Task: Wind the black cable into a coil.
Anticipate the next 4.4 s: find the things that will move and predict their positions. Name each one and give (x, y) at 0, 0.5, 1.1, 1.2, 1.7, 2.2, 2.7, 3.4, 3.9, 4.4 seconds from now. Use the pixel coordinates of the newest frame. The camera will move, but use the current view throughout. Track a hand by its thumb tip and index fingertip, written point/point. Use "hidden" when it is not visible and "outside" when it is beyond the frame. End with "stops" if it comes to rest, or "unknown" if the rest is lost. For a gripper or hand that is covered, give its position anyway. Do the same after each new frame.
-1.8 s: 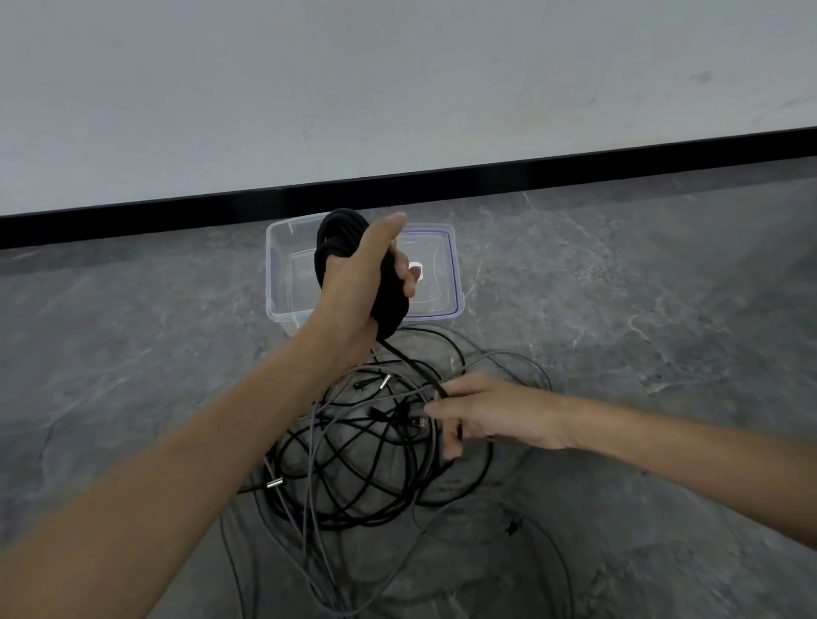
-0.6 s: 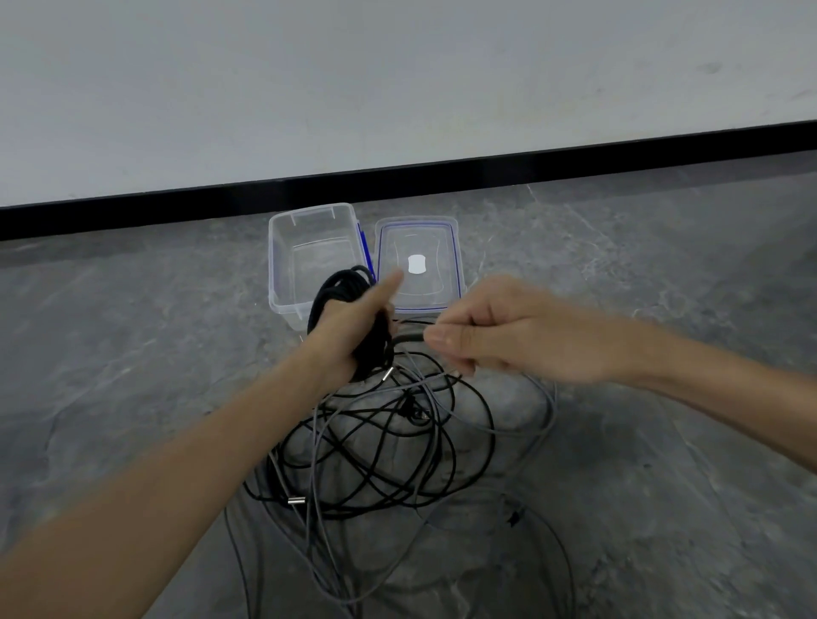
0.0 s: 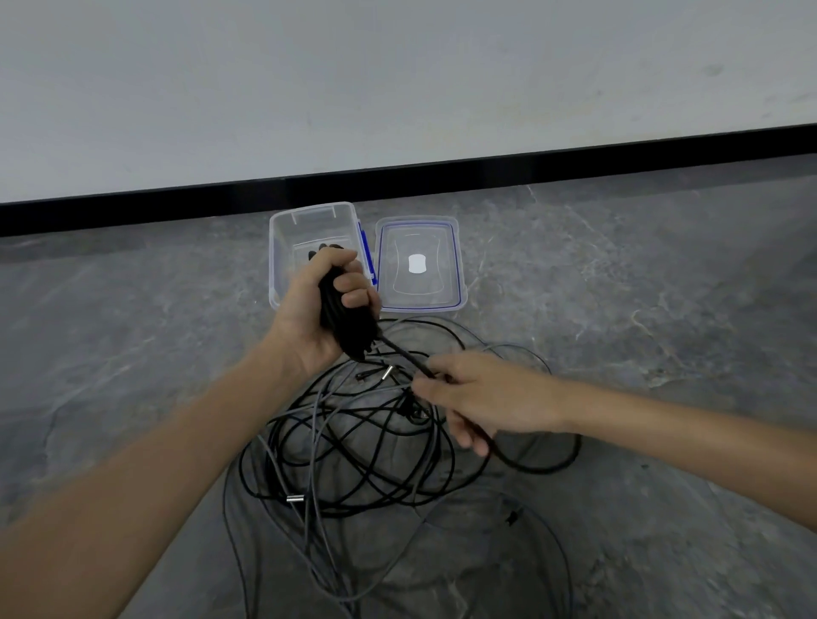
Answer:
thick black cable: (346, 306) (363, 291) (363, 291) (368, 301) (410, 363) (432, 354) (424, 327) (437, 319) (448, 326) (447, 330)
left hand: (356, 253)/(344, 270) (373, 239)/(352, 257) (408, 248)/(393, 271) (417, 251)/(403, 279) (427, 285)/(449, 352) (463, 323)/(457, 321) (448, 297)/(454, 302) (435, 309)/(435, 304) (454, 299)/(456, 312) (438, 290)/(450, 310)
right hand: (411, 381)/(428, 401) (416, 392)/(420, 414) (416, 345)/(443, 366) (422, 345)/(445, 359) (427, 304)/(438, 300) (446, 268)/(408, 297) (444, 255)/(403, 289) (439, 257)/(422, 294) (445, 262)/(432, 302) (440, 267)/(435, 304)

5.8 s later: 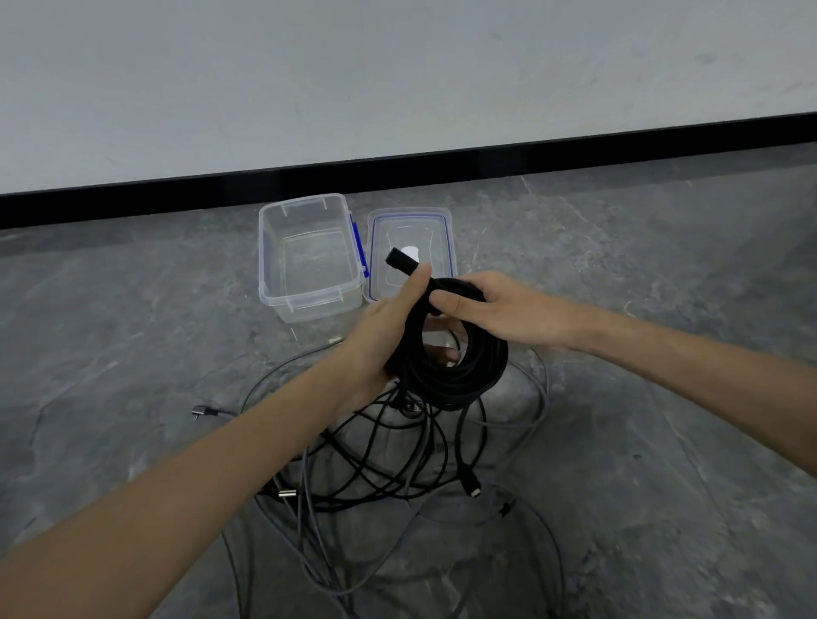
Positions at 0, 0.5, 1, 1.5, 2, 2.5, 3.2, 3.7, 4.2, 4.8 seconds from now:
thick black cable: (448, 343) (430, 345) (379, 290) (368, 279) (393, 285) (381, 278) (386, 268) (383, 276) (396, 300) (410, 312)
left hand: (433, 265)/(462, 299) (416, 266)/(433, 317) (360, 235)/(375, 268) (363, 247)/(338, 252) (380, 237)/(383, 269) (352, 234)/(369, 270) (360, 224)/(376, 261) (362, 230)/(373, 273) (382, 256)/(392, 284) (398, 266)/(399, 292)
right hand: (433, 298)/(425, 321) (438, 291)/(432, 276) (442, 362)/(430, 370) (407, 381)/(413, 343) (439, 348)/(444, 339) (432, 340)/(424, 340) (437, 298)/(441, 323) (439, 293)/(456, 292) (427, 284)/(447, 275) (434, 313)/(454, 239)

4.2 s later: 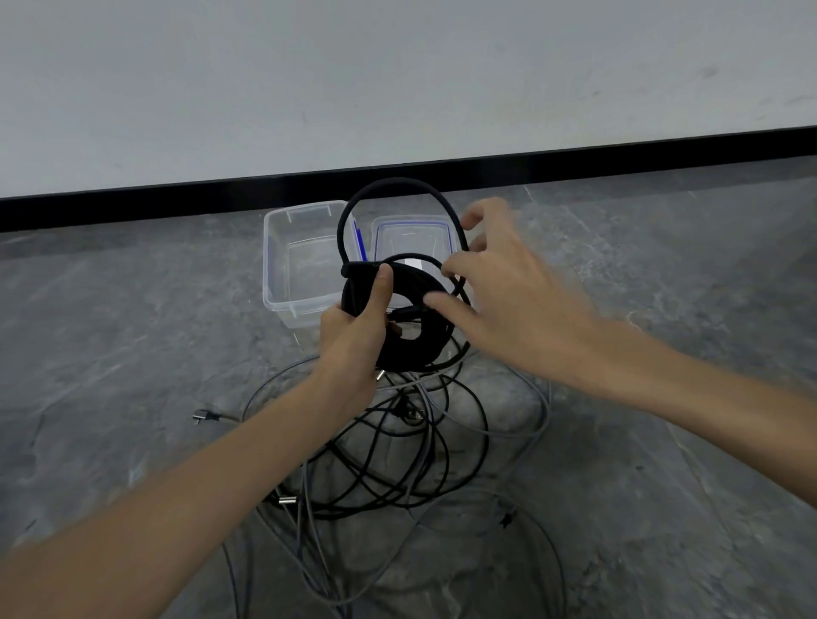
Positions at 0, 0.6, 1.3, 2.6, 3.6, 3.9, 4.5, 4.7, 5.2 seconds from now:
thick black cable: (400, 308) (414, 320) (416, 331) (445, 342) (363, 300) (352, 319) (404, 319) stops
left hand: (387, 264)/(396, 291) (402, 274)/(402, 300) (410, 286)/(410, 312) (428, 271)/(451, 315) (329, 252)/(345, 270) (323, 275)/(339, 294) (378, 267)/(396, 290) (394, 264)/(407, 291) (378, 268)/(395, 294)
right hand: (431, 293)/(451, 284) (437, 322)/(459, 248) (451, 365)/(439, 312) (447, 338)/(437, 348) (511, 341)/(511, 347) (439, 312)/(437, 316) (409, 326)/(424, 318) (409, 312)/(408, 319) (421, 305)/(413, 300)

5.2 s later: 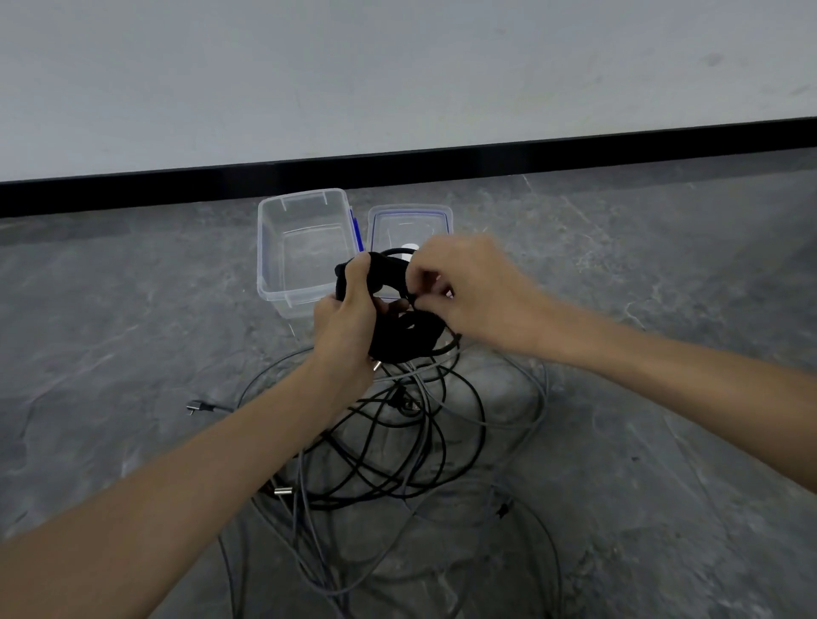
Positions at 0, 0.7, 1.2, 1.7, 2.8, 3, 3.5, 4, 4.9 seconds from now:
thick black cable: (398, 308) (418, 295) (440, 291) (443, 294) (446, 272) (448, 276) (405, 300) (385, 294) (413, 301)
left hand: (375, 256)/(393, 283) (369, 248)/(404, 271) (381, 243)/(428, 270) (386, 246)/(434, 276) (390, 207)/(433, 241) (392, 214)/(434, 247) (371, 248)/(394, 272) (349, 238)/(366, 265) (400, 234)/(420, 266)
right hand: (420, 294)/(411, 289) (436, 354)/(405, 321) (437, 341)/(411, 311) (460, 334)/(423, 316) (449, 298)/(420, 302) (476, 290)/(447, 282) (488, 247)/(463, 230) (452, 270)/(479, 317) (439, 294)/(444, 302)

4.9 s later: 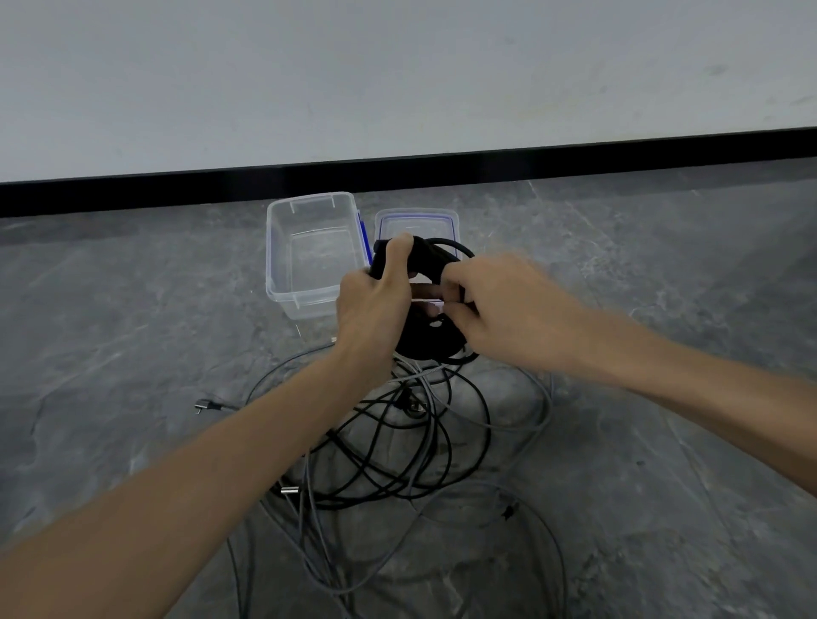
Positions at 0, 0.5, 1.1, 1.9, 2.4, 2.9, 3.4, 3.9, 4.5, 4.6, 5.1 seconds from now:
thick black cable: (424, 303) (424, 298) (465, 314) (461, 277) (468, 280) (477, 289) (484, 276) (483, 306) (480, 329) stops
left hand: (412, 237)/(430, 268) (390, 240)/(417, 267) (431, 249)/(461, 276) (417, 269)/(458, 282) (452, 325)/(464, 288) (461, 315)/(428, 349) (441, 299)/(417, 341) (439, 321)/(455, 343) (467, 332)/(466, 333) stops
right hand: (449, 296)/(454, 304) (480, 296)/(458, 304) (432, 288)/(447, 226) (469, 251)/(455, 278) (478, 261)/(463, 284) (480, 291)/(458, 287) (480, 286)/(464, 275) (471, 312)/(468, 301) (488, 336)/(485, 335) (491, 334)/(492, 338) (485, 337)/(479, 335)

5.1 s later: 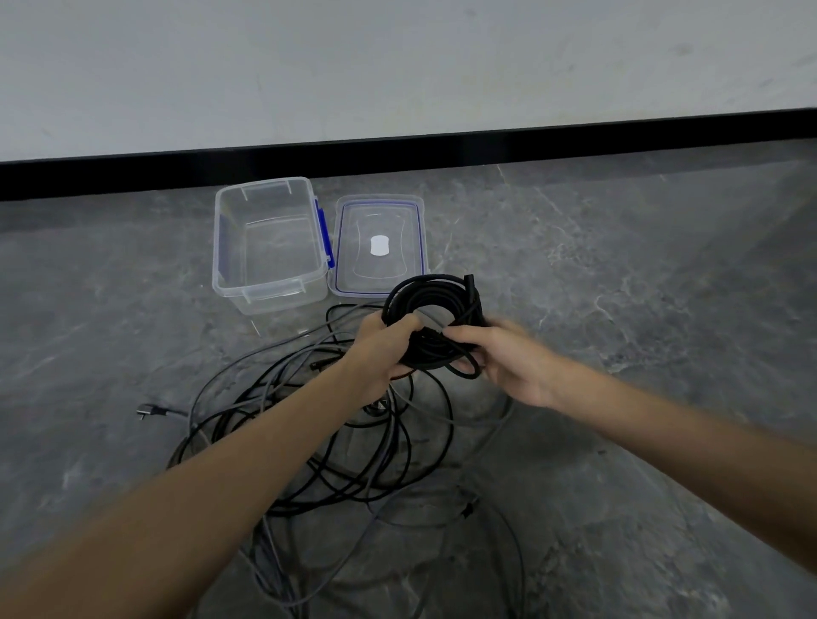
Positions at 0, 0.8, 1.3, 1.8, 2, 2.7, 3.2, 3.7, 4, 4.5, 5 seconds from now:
thick black cable: (433, 322) (402, 314) (410, 311) (412, 310) (405, 308) (454, 312) (444, 324) (390, 282) (375, 273) (407, 286) (419, 298)
left hand: (420, 326)/(426, 321) (397, 310)/(406, 319) (411, 311)/(409, 305) (420, 301)/(417, 300) (412, 306)/(415, 305) (440, 304)/(446, 323) (429, 316)/(414, 330) (379, 280)/(375, 287) (366, 276)/(355, 281) (391, 284)/(377, 289) (403, 287)/(389, 291)
right hand: (441, 332)/(435, 329) (430, 328)/(454, 336) (425, 326)/(444, 322) (433, 317)/(418, 303) (427, 314)/(410, 307) (452, 314)/(433, 313) (474, 311)/(462, 306) (444, 296)/(436, 290) (458, 283)/(426, 272) (458, 252)/(432, 264) (458, 284)/(443, 287)

